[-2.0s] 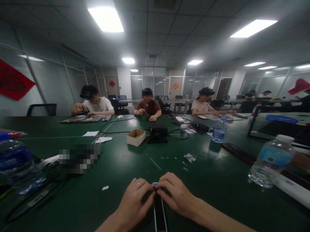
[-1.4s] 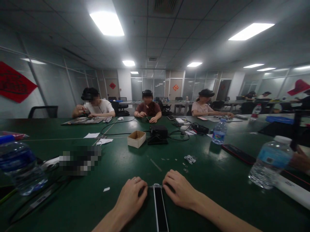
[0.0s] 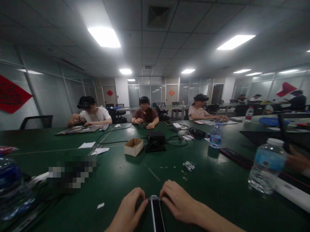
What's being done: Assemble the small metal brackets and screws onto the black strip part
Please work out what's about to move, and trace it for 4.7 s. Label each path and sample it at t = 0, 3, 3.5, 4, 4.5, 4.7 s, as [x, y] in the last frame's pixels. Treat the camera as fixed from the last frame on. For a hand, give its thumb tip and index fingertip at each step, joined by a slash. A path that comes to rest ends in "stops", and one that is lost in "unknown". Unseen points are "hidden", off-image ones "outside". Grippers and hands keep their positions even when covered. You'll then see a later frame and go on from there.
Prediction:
black strip with silver frame: [157, 216] outside outside outside outside [158, 229]
left hand: [146, 200]/[145, 205] outside/[139, 230] [165, 198]/[167, 193] [158, 195]/[160, 195] [141, 201]/[144, 199] [143, 206]/[146, 204]
right hand: [164, 199]/[161, 200] [189, 171]/[186, 170] [163, 191]/[165, 187] [162, 192]/[166, 190] [165, 197]/[164, 198] [165, 201]/[163, 201]

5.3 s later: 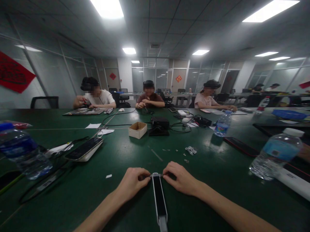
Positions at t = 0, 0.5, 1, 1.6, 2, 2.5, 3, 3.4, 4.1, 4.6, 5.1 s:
left hand: [149, 178]/[152, 178] [150, 178]/[151, 179] [150, 177]/[151, 178] [150, 178]/[153, 175] [145, 178]/[151, 171] [158, 183]/[160, 184] [143, 178]/[145, 180] [146, 178]/[145, 180] [150, 178]/[148, 179] [151, 179]/[151, 177] [151, 178]/[151, 177]
right hand: [165, 176]/[164, 177] [165, 176]/[164, 177] [173, 163]/[172, 163] [188, 161]/[186, 160] [189, 159]/[188, 160] [163, 182]/[160, 183] [169, 172]/[165, 173] [167, 175]/[163, 176] stops

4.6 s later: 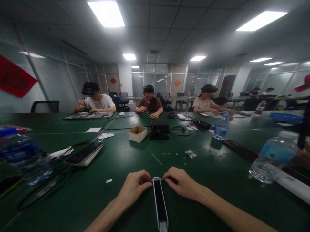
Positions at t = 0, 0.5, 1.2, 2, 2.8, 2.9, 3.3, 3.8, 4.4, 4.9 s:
black strip with silver frame: [160, 202] [160, 201] [160, 201] [159, 198] [159, 198] [159, 198] [159, 198] [159, 197] [158, 193] [159, 193]
left hand: [152, 183]/[152, 182] [151, 182]/[152, 182] [151, 183]/[151, 182] [157, 188]/[157, 186] [154, 188]/[154, 191] [149, 184]/[149, 186] [146, 183]/[147, 182] [149, 182]/[149, 183] stops
right hand: [167, 180]/[163, 180] [167, 180]/[163, 181] [167, 180]/[163, 181] [164, 186]/[161, 187] [162, 185]/[162, 186] [165, 179]/[164, 181] [167, 177]/[167, 180] [167, 180]/[166, 182] [167, 180]/[164, 181] [167, 180]/[164, 181]

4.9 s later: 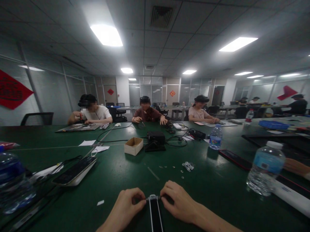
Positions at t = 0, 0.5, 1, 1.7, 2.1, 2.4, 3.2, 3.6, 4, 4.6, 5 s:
black strip with silver frame: [155, 215] [155, 214] [155, 214] [156, 215] [156, 215] [156, 215] [157, 224] [157, 223] [158, 222] [155, 209] [155, 209]
left hand: [145, 200]/[146, 202] [144, 200]/[146, 200] [144, 199]/[145, 203] [147, 196]/[145, 203] [149, 194]/[146, 203] [148, 197]/[147, 203] [148, 204]/[148, 203] [148, 203]/[147, 203] [149, 202]/[148, 203] [150, 201]/[147, 203] [148, 203]/[146, 201]

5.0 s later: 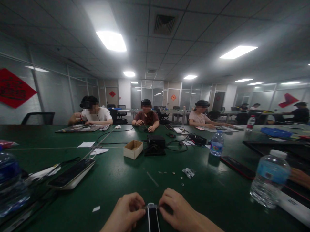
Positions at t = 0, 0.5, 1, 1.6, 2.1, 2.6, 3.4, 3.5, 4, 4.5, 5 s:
black strip with silver frame: [153, 219] [154, 222] [153, 224] [154, 225] outside stops
right hand: [162, 210]/[160, 210] [162, 210]/[160, 210] [162, 209]/[160, 210] [162, 209]/[160, 210] [162, 209]/[160, 210] [162, 209]/[160, 211] [162, 209]/[160, 210] [162, 209]/[160, 210] [162, 208]/[159, 208] [181, 174]/[179, 173] [195, 169]/[194, 171]

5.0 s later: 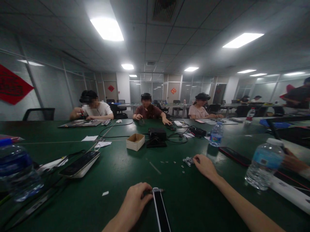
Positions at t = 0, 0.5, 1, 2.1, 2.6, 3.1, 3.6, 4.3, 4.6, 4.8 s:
small silver metal bracket: [187, 161] [179, 163] [159, 194] [144, 194] [145, 195] [147, 196] [147, 198] [148, 193] stops
left hand: [152, 195]/[154, 192] [148, 192]/[152, 190] [150, 192]/[153, 191] [146, 182]/[147, 188] [146, 185]/[146, 188] [146, 186]/[148, 190] [146, 186]/[147, 187] [150, 194]/[152, 195] stops
right hand: [195, 158]/[194, 161] [182, 161]/[182, 162] [166, 188]/[163, 188] [167, 184]/[166, 187] [166, 190]/[165, 193] [164, 191]/[164, 194] [164, 192]/[164, 195] [169, 181]/[170, 182] [185, 163]/[185, 161] [187, 163]/[187, 163]

